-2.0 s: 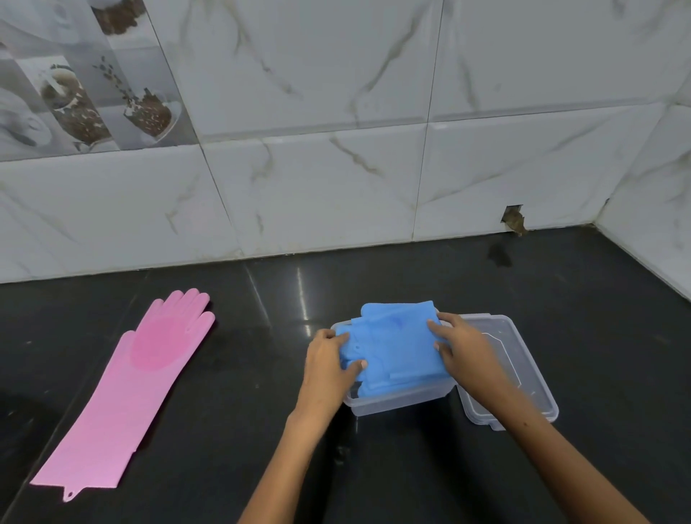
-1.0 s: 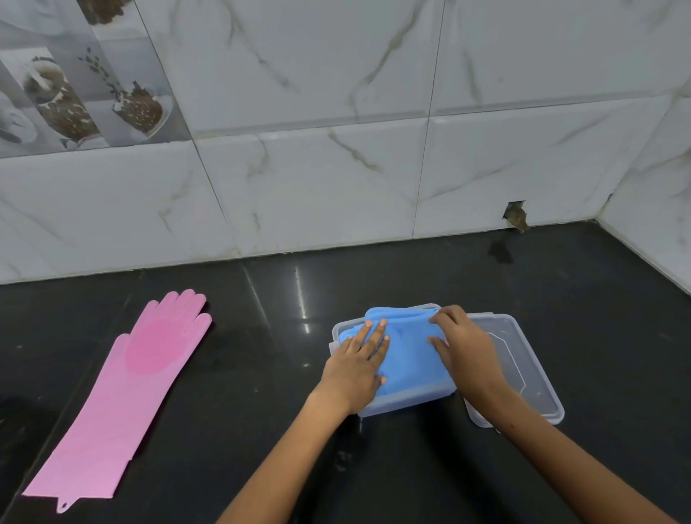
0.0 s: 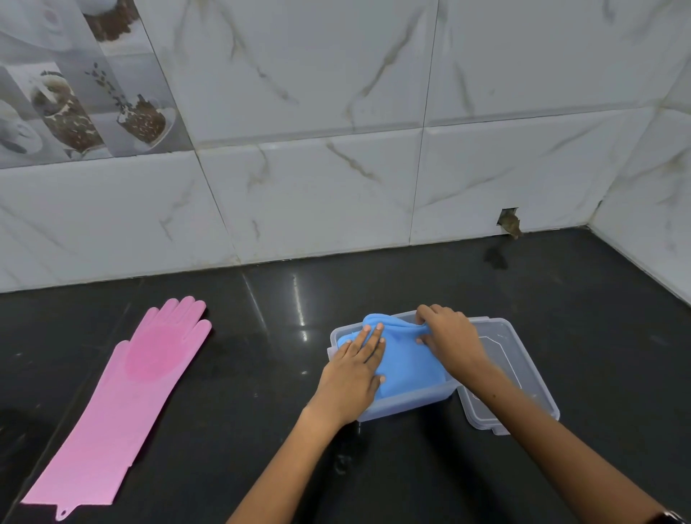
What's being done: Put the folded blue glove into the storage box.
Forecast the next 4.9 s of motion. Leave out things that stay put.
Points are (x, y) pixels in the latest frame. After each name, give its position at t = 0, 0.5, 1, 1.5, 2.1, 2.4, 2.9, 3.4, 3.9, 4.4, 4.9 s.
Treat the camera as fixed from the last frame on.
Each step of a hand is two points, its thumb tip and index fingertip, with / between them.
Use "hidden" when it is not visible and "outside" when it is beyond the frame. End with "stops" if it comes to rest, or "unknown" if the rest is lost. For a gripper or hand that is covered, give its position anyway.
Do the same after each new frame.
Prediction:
folded blue rubber glove: (402, 357) (402, 355) (399, 354) (389, 346) (356, 312) (352, 305) (374, 357) (377, 367) (388, 365) stops
left hand: (383, 370)/(384, 331) (390, 355)/(388, 314) (392, 329)/(390, 325) (377, 311)/(380, 307) (321, 316)/(318, 315) (320, 319)/(332, 310) (347, 363)/(325, 335) (343, 373)/(328, 360) (372, 381)/(380, 344) (375, 386)/(381, 343) (374, 385)/(385, 348)
right hand: (418, 332)/(420, 323) (423, 338)/(424, 331) (419, 335)/(424, 312) (418, 342)/(422, 331) (372, 283)/(370, 280) (384, 275)/(377, 274) (413, 347)/(419, 328) (404, 358)/(410, 332) (400, 372)/(412, 343) (405, 383)/(392, 339) (410, 377)/(395, 347)

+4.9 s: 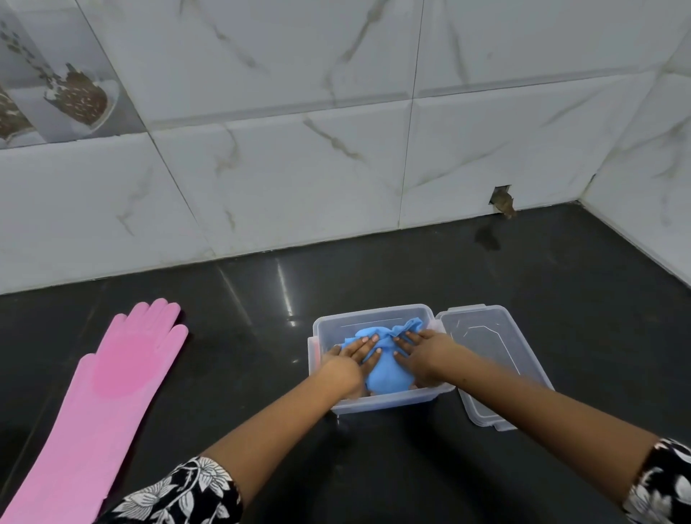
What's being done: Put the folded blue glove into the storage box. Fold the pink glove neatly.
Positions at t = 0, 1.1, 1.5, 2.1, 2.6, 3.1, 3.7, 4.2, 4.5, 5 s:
pink silicone glove: (92, 419) (92, 419) (83, 421) (102, 426) (129, 433) (93, 448) stops
pink silicone glove: hidden hidden outside outside (34, 473) outside (42, 443) (215, 398) (217, 404) (241, 420)
left hand: (370, 386)/(380, 345) (163, 437)/(163, 415) (124, 454)/(113, 444) (148, 446)/(153, 459) (64, 422)/(73, 406) (27, 402)/(51, 367) (68, 384)/(73, 337) (166, 412)/(173, 378) (167, 423)/(168, 385) (151, 446)/(153, 407)
right hand: (408, 375)/(389, 343) (219, 420)/(211, 416) (143, 414)/(156, 411) (177, 386)/(176, 386) (138, 433)/(138, 396) (129, 430)/(131, 393) (176, 361)/(191, 335) (251, 375)/(277, 358) (245, 424)/(265, 397) (249, 409)/(264, 376)

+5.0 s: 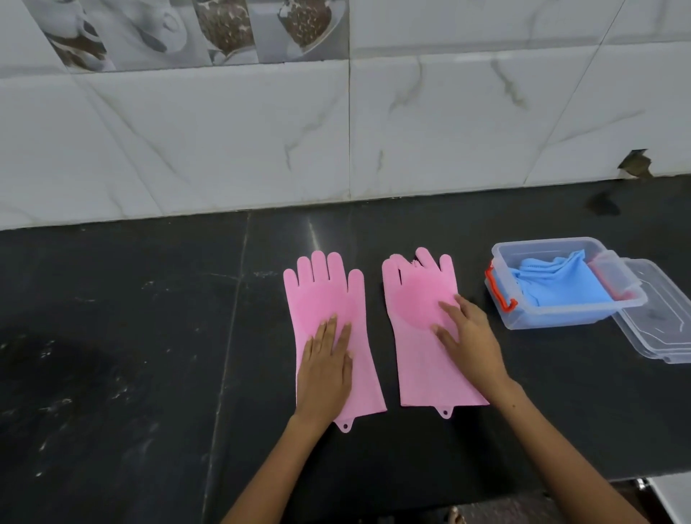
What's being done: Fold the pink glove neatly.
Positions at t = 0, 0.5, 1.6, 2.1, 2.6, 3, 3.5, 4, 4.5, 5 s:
pink silicone glove: (429, 333) (422, 337) (424, 341) (421, 336) (416, 330) (416, 330) (418, 329) (423, 334) (333, 340) (332, 343)
left hand: (347, 348)/(344, 316) (350, 349)/(346, 316) (398, 341)/(393, 308) (401, 341)/(392, 307) (398, 332)/(385, 299) (398, 328)/(388, 299) (463, 300)/(451, 304) (438, 286)/(439, 287) (288, 312)/(289, 308) (291, 313)/(297, 304)
right hand: (435, 324)/(441, 299) (397, 333)/(404, 298) (408, 264)/(413, 277) (407, 287)/(410, 275) (402, 307)/(403, 281) (424, 319)/(427, 296) (460, 357)/(462, 347) (451, 351)/(447, 333) (305, 367)/(312, 360) (358, 302)/(369, 304)

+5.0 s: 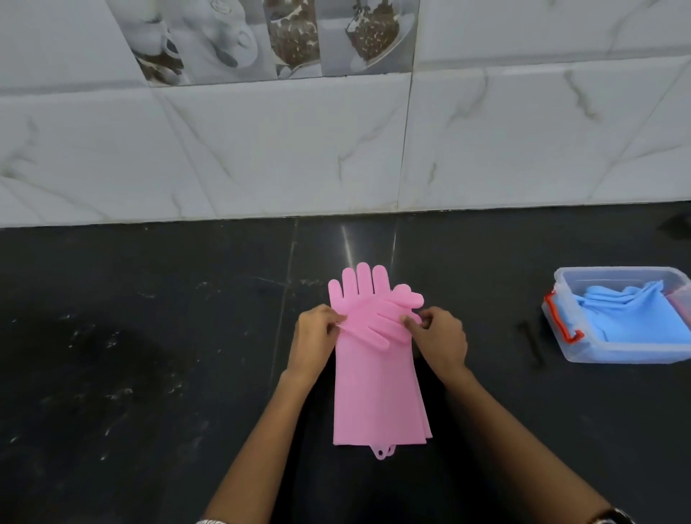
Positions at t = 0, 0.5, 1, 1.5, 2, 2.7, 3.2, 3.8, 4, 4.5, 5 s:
pink silicone glove: (374, 354) (374, 354) (374, 354) (374, 354) (374, 354) (379, 359) (382, 345) (383, 340) (381, 324) (380, 326) (377, 329)
pink silicone glove: (377, 359) (375, 358) (374, 358) (381, 355) (380, 358) (380, 355) (378, 326) (375, 322) (372, 309) (373, 313) (372, 317)
left hand: (337, 325)/(344, 316) (332, 320)/(334, 322) (340, 329)/(334, 323) (344, 327)/(338, 323) (346, 334)/(339, 319) (342, 368)/(353, 357) (339, 335)/(348, 343) (339, 334)/(346, 329) (344, 332)/(341, 326) (341, 333)/(342, 329) (339, 335)/(343, 335)
right hand: (405, 319)/(417, 322) (397, 279)/(394, 271) (393, 362)/(405, 358) (414, 356)/(416, 347) (419, 381)/(424, 376) (422, 362)/(405, 347) (423, 333)/(411, 327) (413, 311)/(404, 307) (414, 309)/(405, 306) (420, 322)/(399, 308) (428, 334)/(405, 329)

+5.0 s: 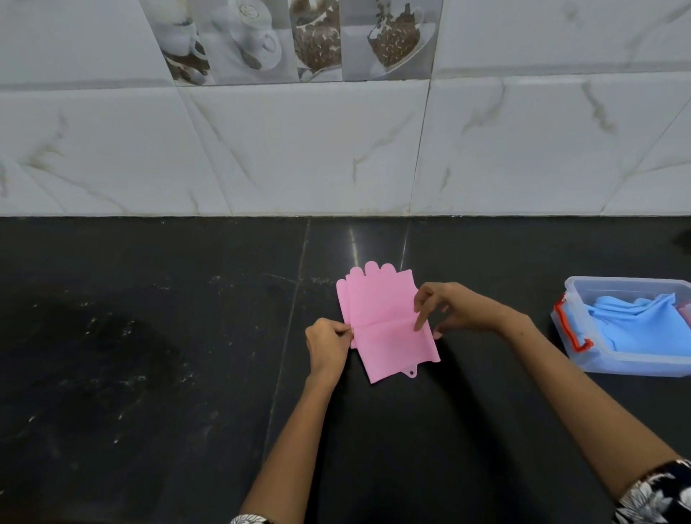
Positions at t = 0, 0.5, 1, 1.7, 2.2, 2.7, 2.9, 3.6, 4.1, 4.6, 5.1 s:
pink silicone glove: (387, 330) (384, 311) (385, 311) (398, 319) (471, 348) (457, 349) (457, 349) (457, 349) (463, 348) (463, 349) (460, 338)
pink silicone glove: (381, 318) (381, 306) (382, 306) (395, 315) (465, 348) (452, 349) (452, 349) (452, 349) (456, 350) (457, 350) (454, 339)
left hand: (348, 333)/(352, 333) (352, 331)/(348, 325) (350, 320)/(353, 322) (374, 338)/(371, 340) (469, 346)/(457, 356) (450, 354)/(446, 325) (448, 350)/(445, 321) (420, 333)/(421, 307) (409, 357)/(410, 328) (413, 362)/(408, 329) (407, 345)/(404, 309)
right hand: (436, 336)/(414, 330) (415, 289)/(417, 302) (411, 306)/(415, 299) (435, 325)/(442, 327) (492, 328)/(498, 297) (460, 343)/(465, 311) (459, 343)/(463, 312) (497, 338)/(494, 313) (499, 352)/(498, 327) (499, 352)/(499, 327) (499, 338)/(498, 312)

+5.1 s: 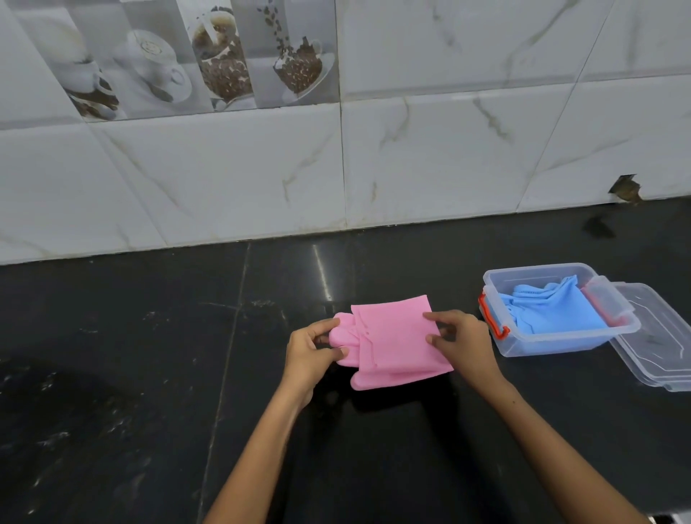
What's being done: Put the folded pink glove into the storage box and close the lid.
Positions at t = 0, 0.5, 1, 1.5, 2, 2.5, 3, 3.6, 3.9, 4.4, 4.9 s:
pink silicone glove: (393, 341) (508, 296) (567, 289) (560, 296) (543, 301) (531, 304) (576, 301) stops
pink silicone glove: (389, 344) (502, 299) (561, 291) (558, 297) (541, 302) (530, 305) (578, 302) stops
clear plastic lid: (653, 336) (653, 336) (653, 336) (653, 336) (653, 336) (653, 336) (653, 336) (653, 336) (678, 371) outside (553, 298)
left hand: (342, 356)/(338, 321) (453, 310)/(442, 272) (524, 304)/(508, 273) (561, 284)/(537, 246) (538, 313)/(524, 276) (520, 316)/(517, 288) (553, 289)/(558, 269) (680, 394)/outside (689, 403)/outside outside (646, 338)/(605, 254)
right hand: (429, 336)/(426, 312) (556, 294)/(550, 269) (609, 287)/(602, 264) (568, 294)/(554, 263) (562, 316)/(542, 281) (553, 322)/(528, 293) (636, 306)/(612, 293) outside outside outside (670, 295)/(644, 279)

